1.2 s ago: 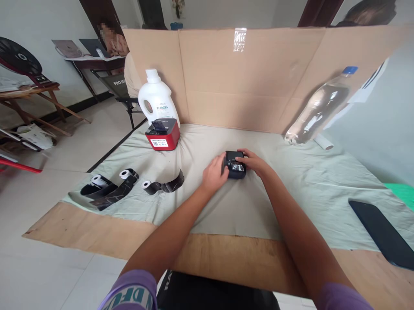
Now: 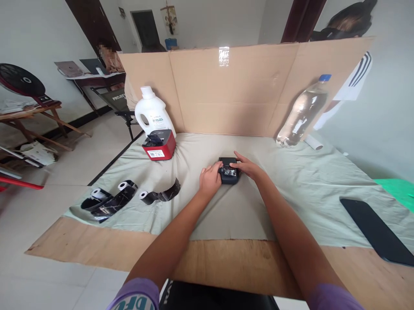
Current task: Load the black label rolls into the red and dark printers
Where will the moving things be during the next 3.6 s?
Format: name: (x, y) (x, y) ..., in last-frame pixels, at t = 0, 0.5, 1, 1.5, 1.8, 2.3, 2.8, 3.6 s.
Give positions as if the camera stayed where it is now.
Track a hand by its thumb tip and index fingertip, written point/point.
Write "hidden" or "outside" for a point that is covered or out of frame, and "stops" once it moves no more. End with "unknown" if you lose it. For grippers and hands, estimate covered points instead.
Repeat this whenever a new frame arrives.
dark label printer: (228, 171) (228, 169) (229, 171) (227, 169) (228, 169) (228, 169) (228, 171) (287, 153)
left hand: (215, 174)/(222, 162) (216, 173)/(222, 163) (216, 173)/(221, 161) (215, 172)/(219, 159) (214, 172)/(222, 165) (214, 173)/(224, 164) (217, 176)/(227, 176) (217, 181)/(223, 186)
right hand: (229, 163)/(234, 152) (234, 165)/(231, 156) (234, 165)/(231, 157) (233, 165)/(230, 158) (232, 164)/(230, 158) (232, 165)/(229, 159) (222, 168)/(233, 154) (279, 156)/(289, 143)

